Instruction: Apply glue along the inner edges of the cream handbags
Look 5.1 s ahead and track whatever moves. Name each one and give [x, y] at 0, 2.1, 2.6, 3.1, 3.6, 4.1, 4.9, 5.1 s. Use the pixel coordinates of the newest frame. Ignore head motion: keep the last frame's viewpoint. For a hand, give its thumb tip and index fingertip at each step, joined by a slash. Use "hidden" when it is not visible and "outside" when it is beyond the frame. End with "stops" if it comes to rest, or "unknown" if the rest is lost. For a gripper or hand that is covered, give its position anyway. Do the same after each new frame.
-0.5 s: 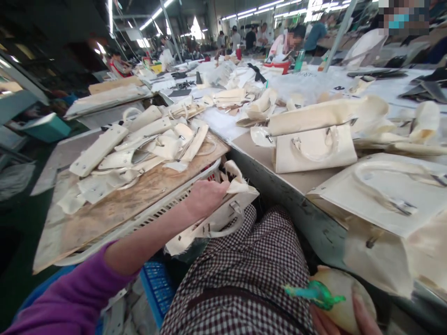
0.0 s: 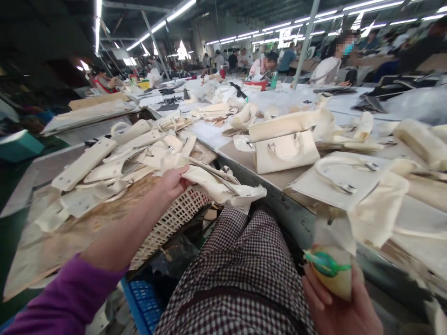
glue squeeze bottle with green nozzle: [332, 261] [265, 180] [272, 179] [301, 219] [294, 237] [287, 232] [289, 236] [286, 247]
cream handbag: [220, 188] hidden hidden [215, 225] [218, 237] stops
right hand: [350, 267]/[322, 250] [280, 174]/[270, 181] [283, 178]/[276, 175] [305, 215]/[305, 209] [289, 235]/[300, 228] [282, 227]/[294, 221] [284, 232]/[296, 225] [281, 245]/[290, 233]

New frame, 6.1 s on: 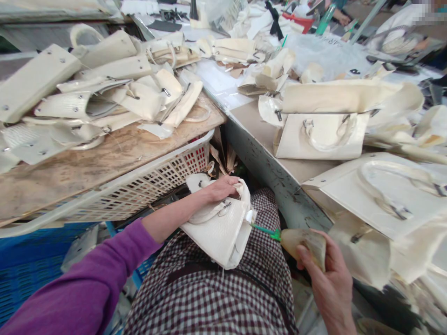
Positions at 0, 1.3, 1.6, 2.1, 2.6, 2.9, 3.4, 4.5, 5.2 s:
glue squeeze bottle with green nozzle: [302, 247] [321, 266] [299, 250] [278, 247] [276, 246] [274, 246] [275, 246] [283, 252] [276, 250]
cream handbag: [219, 223] [204, 203] [196, 224] [176, 242] [173, 253] [171, 258] [171, 259] [172, 256] [173, 255]
left hand: [237, 196]/[241, 197] [209, 207]/[211, 218] [203, 211]/[205, 218] [183, 255]/[183, 265] [181, 270]/[178, 281] [181, 280]/[174, 290] [181, 281]/[176, 289] [183, 273]/[178, 283] [182, 274]/[177, 281]
right hand: [299, 245]/[310, 234] [325, 259]/[329, 255] [302, 245]/[306, 239] [278, 247]/[285, 233] [274, 248]/[281, 234] [272, 249]/[280, 234] [273, 246]/[277, 232] [280, 255]/[287, 238] [273, 252]/[280, 236]

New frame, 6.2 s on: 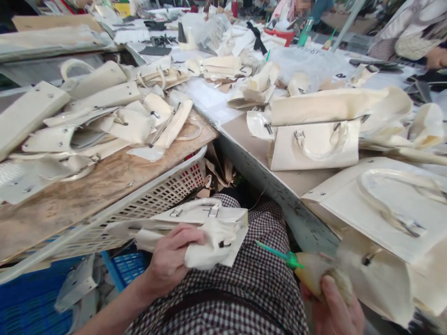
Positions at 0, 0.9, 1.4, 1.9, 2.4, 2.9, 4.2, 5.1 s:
glue squeeze bottle with green nozzle: [318, 274] [288, 240] [286, 242] [284, 260] [291, 258] stops
cream handbag: [196, 233] [199, 228] [202, 228] [205, 228] [206, 227] stops
left hand: [199, 247]/[202, 256] [197, 248]/[197, 255] [200, 249]/[198, 257] [203, 244]/[200, 255] [205, 243]/[202, 255] [208, 245]/[204, 254] stops
right hand: [324, 273]/[322, 261] [285, 235]/[295, 230] [284, 234]/[290, 232] [285, 253]/[285, 247] [291, 250]/[297, 246] stops

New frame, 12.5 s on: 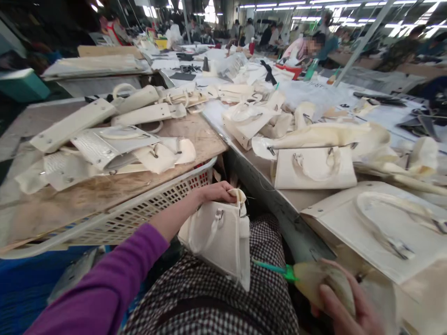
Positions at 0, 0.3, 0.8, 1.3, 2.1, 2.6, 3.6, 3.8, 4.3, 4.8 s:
glue squeeze bottle with green nozzle: [320, 284] [311, 280] [298, 265] [298, 285] [298, 284] [294, 266] [317, 287] [316, 298] [292, 287] [297, 294]
cream handbag: [219, 237] [221, 254] [219, 250] [221, 251] [221, 249] [220, 249] [217, 236] [216, 241] [207, 251] [204, 254]
left hand: [237, 206]/[241, 205] [245, 219]/[245, 218] [243, 218]/[241, 217] [243, 217]/[242, 216] [243, 217]/[243, 216] [243, 217]/[241, 216] [230, 205]/[232, 205] [223, 207]/[225, 213] [203, 225]/[209, 233] [204, 234]/[210, 245]
right hand: [323, 282]/[320, 265] [311, 276]/[316, 261] [296, 262]/[304, 248] [297, 293]/[297, 265] [297, 283]/[298, 262] [292, 267]/[298, 250] [321, 283]/[315, 270] [316, 292]/[318, 282] [291, 286]/[299, 271] [295, 290]/[305, 278]

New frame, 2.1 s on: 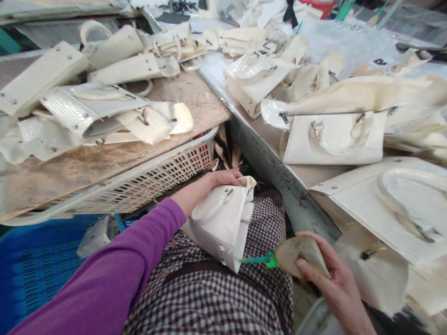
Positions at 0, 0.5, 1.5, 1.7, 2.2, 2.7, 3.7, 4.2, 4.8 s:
glue squeeze bottle with green nozzle: [299, 257] [296, 240] [319, 261] [315, 269] [291, 257] [295, 264] [293, 266] [291, 269] [293, 270]
cream handbag: [221, 221] [220, 221] [217, 211] [216, 216] [205, 227] [202, 231] [196, 245] stops
left hand: [245, 192]/[244, 190] [245, 192]/[243, 190] [231, 180]/[234, 179] [224, 182]/[225, 188] [200, 201]/[207, 209] [201, 211]/[208, 222] [198, 247]/[202, 253] [199, 247]/[203, 254] [200, 250]/[200, 258]
right hand: [299, 257]/[300, 236] [295, 242]/[301, 226] [325, 259]/[318, 245] [318, 266]/[318, 254] [290, 257]/[298, 243] [295, 262]/[304, 250] [292, 259]/[293, 253] [292, 264]/[295, 254] [292, 270]/[299, 254]

